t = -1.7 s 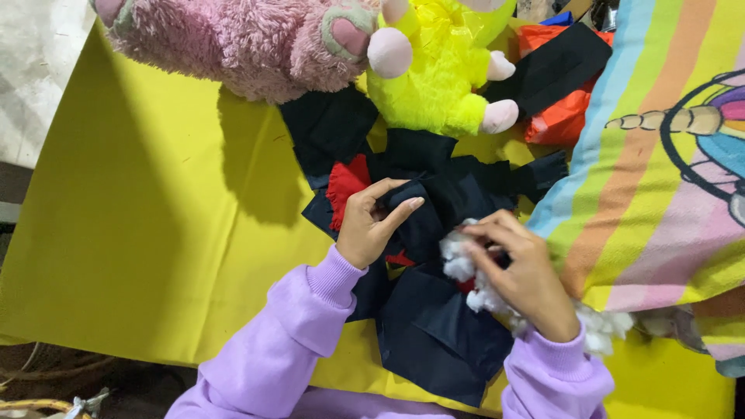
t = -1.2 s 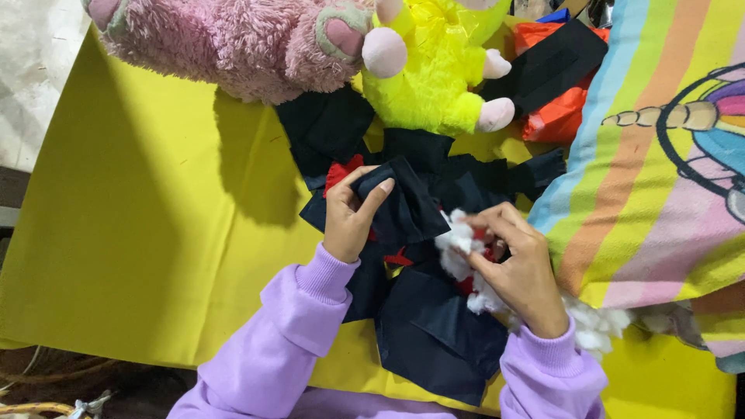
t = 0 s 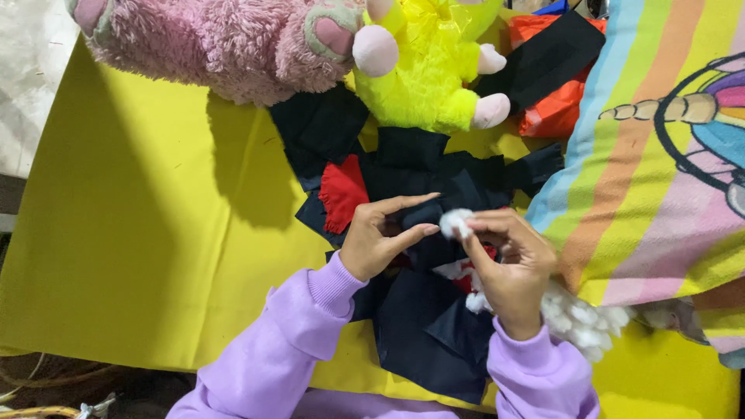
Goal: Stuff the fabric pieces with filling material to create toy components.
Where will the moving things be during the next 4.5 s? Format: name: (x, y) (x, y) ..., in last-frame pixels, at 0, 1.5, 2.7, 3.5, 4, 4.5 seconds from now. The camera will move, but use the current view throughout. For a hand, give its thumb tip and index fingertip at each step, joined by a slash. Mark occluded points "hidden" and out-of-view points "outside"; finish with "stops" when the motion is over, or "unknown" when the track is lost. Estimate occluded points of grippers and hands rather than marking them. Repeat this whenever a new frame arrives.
left hand: (438, 227)/(437, 196) (435, 230)/(436, 200) (431, 214)/(421, 166) (426, 216)/(426, 187) (434, 215)/(430, 174) (430, 216)/(425, 179)
right hand: (458, 226)/(469, 224) (445, 235)/(432, 242) (452, 232)/(441, 209) (443, 252)/(426, 216) (441, 262)/(423, 217) (460, 220)/(456, 203)

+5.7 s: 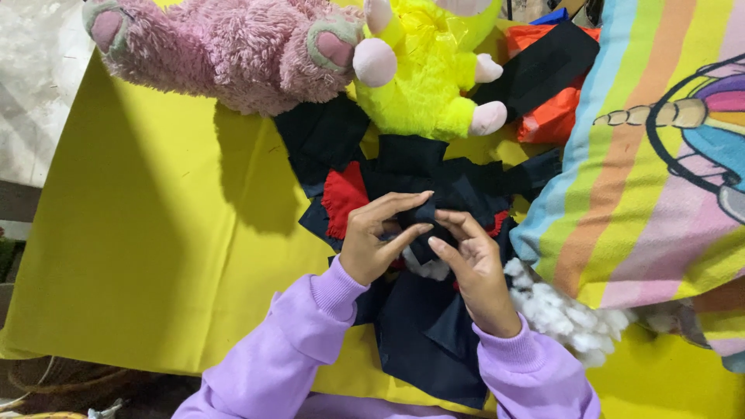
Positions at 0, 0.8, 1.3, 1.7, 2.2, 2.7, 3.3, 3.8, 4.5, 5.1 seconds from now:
dark navy fabric pouch: (423, 223) (395, 201) (415, 218) (422, 236) (421, 233) (426, 233) (428, 233) (419, 224) (400, 198) (400, 203)
white stuffing tuft: hidden (435, 238) (465, 250) (451, 226) hidden hidden hidden hidden hidden hidden
white stuffing tuft: hidden hidden hidden hidden hidden hidden hidden hidden (439, 247) (450, 277)
left hand: (430, 225)/(429, 194) (380, 191)/(376, 168) (407, 207)/(400, 177) (430, 229)/(426, 198) (431, 234)/(431, 204) (425, 225)/(436, 201) (423, 227)/(411, 187) (426, 224)/(429, 196) (385, 197)/(378, 167) (388, 199)/(382, 168)
right hand: (430, 240)/(431, 213) (448, 265)/(444, 245) (465, 246)/(459, 243) (449, 229)/(457, 230) (430, 257)/(438, 226) (448, 234)/(463, 206) (439, 234)/(448, 212) (434, 239)/(439, 210) (429, 254)/(436, 238) (438, 283)/(428, 243)

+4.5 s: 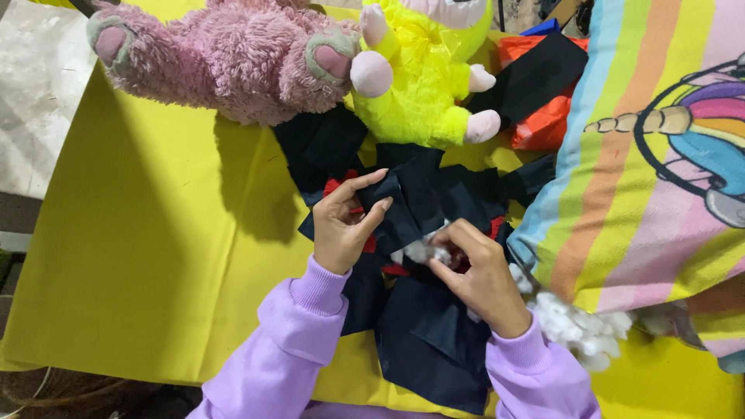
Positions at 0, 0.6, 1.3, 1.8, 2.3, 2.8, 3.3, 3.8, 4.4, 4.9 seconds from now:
dark navy fabric pouch: (399, 205) (399, 210) (425, 236) (430, 234) (428, 234) (444, 222) (437, 227) (422, 228) (393, 194) (408, 207)
white stuffing tuft: (438, 253) (450, 282) (443, 241) hidden hidden hidden hidden hidden hidden hidden
white stuffing tuft: hidden hidden hidden hidden hidden hidden hidden hidden (437, 241) (472, 226)
left hand: (384, 204)/(377, 174) (388, 206)/(381, 176) (426, 236)/(426, 187) (410, 222)/(412, 240) (412, 222)/(419, 236) (423, 232)/(427, 215) (431, 247)/(437, 231) (434, 242)/(429, 202) (402, 213)/(353, 140) (414, 231)/(391, 161)
right hand: (428, 260)/(435, 244) (437, 289)/(427, 250) (439, 245)/(446, 227) (451, 235)/(458, 225) (447, 242)/(440, 247) (448, 231)/(449, 231) (449, 242)/(469, 225) (446, 245)/(462, 226) (431, 253)/(439, 249) (466, 230)/(495, 222)

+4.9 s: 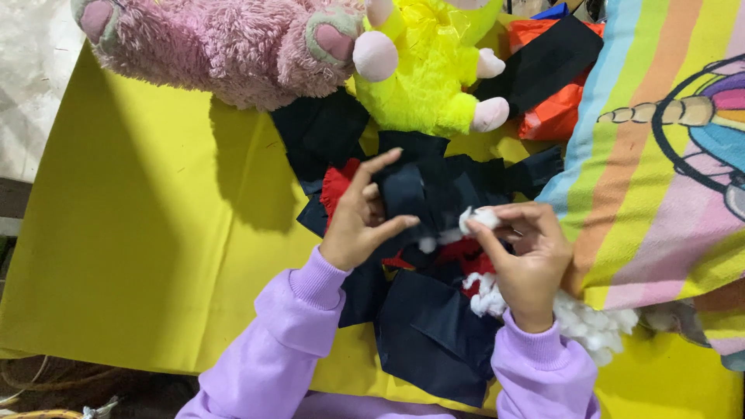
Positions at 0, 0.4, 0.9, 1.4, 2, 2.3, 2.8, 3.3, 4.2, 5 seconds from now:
dark navy fabric pouch: (412, 198) (432, 231) (429, 227) (419, 219) (387, 178) (403, 185) (415, 207) (429, 220) (405, 209) (428, 222)
white stuffing tuft: (478, 219) (454, 226) hidden hidden hidden hidden hidden hidden hidden hidden
white stuffing clump: (427, 243) (427, 243) (427, 243) (427, 243) (427, 243) (429, 238) (455, 222) (449, 237) (444, 236) hidden
left hand: (418, 223)/(395, 150) (436, 258)/(432, 185) (434, 232)/(437, 181) (421, 215)/(427, 175) (387, 181)/(368, 142) (393, 188)/(361, 138) (416, 212)/(392, 156) (430, 226)/(425, 176) (412, 208)/(403, 172) (417, 224)/(424, 171)
right hand: (472, 223)/(503, 216) (450, 232)/(455, 223) (454, 233)/(450, 220) (444, 234)/(444, 219) (441, 232)/(446, 217) (438, 241)/(437, 231) (464, 225)/(490, 223) (454, 230)/(448, 229) (438, 232)/(437, 229) (443, 225)/(449, 212)

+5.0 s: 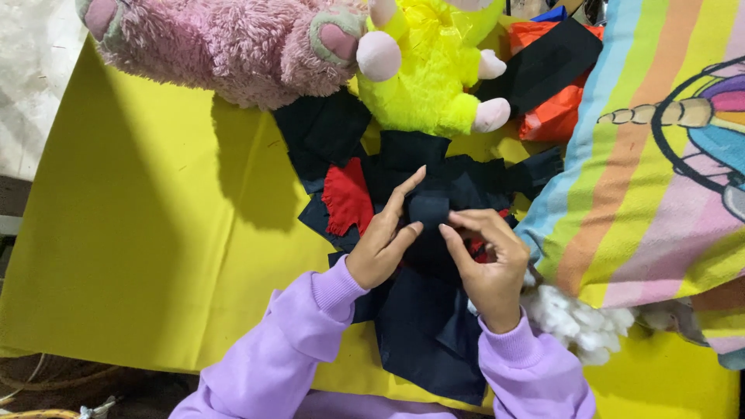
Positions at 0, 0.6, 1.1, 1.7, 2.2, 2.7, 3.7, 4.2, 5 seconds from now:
dark navy fabric pouch: (428, 221) (422, 216) (425, 229) (415, 223) (422, 232) (423, 227) (416, 229) (422, 220) (406, 211)
left hand: (417, 223)/(424, 170) (427, 224)/(428, 193) (434, 239)/(440, 227) (428, 225)/(433, 217) (431, 213)/(447, 213) (434, 228)/(449, 214) (417, 214)/(447, 199) (433, 232)/(429, 194) (416, 212)/(407, 201)
right hand: (443, 224)/(449, 211) (440, 232)/(450, 208) (441, 236)/(463, 215) (432, 245)/(444, 216) (437, 240)/(447, 217) (429, 245)/(430, 225) (419, 253)/(424, 240) (450, 226)/(459, 212) (455, 291)/(464, 260)

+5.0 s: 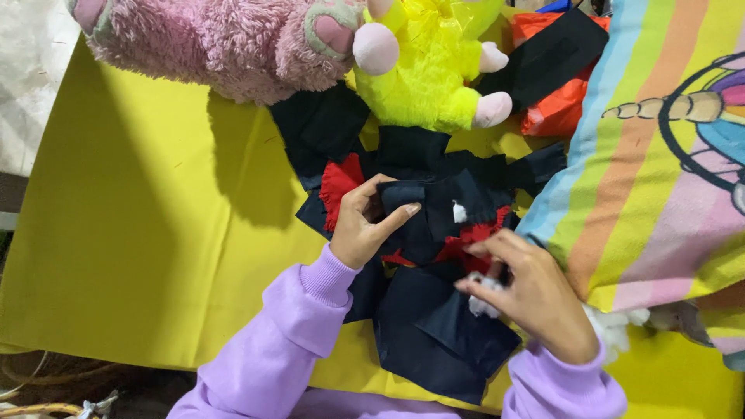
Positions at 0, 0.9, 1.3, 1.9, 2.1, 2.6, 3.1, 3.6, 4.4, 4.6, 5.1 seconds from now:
dark navy fabric pouch: (407, 206) (387, 183) (431, 216) (450, 210) (447, 210) (454, 214) (454, 208) (448, 209) (377, 162) (399, 167) (444, 215)
small white stuffing bit: hidden hidden hidden hidden hidden hidden hidden hidden (417, 216) (435, 224) hidden
left hand: (417, 208)/(409, 196) (385, 176)/(382, 157) (424, 222)/(425, 175) (435, 230)/(440, 208) (432, 230)/(437, 212) (437, 230)/(440, 215) (434, 220)/(439, 207) (436, 233)/(439, 215) (382, 180)/(375, 172) (402, 190)/(395, 177) (443, 235)/(437, 218)
right hand: (458, 288)/(467, 256) (472, 225)/(467, 218) (463, 228)/(459, 230) (456, 228)/(471, 221) (443, 233)/(469, 221) (442, 234)/(441, 225) (447, 234)/(455, 239) (452, 237)/(451, 244) (432, 242)/(411, 223) (440, 235)/(428, 236) (460, 236)/(478, 223)

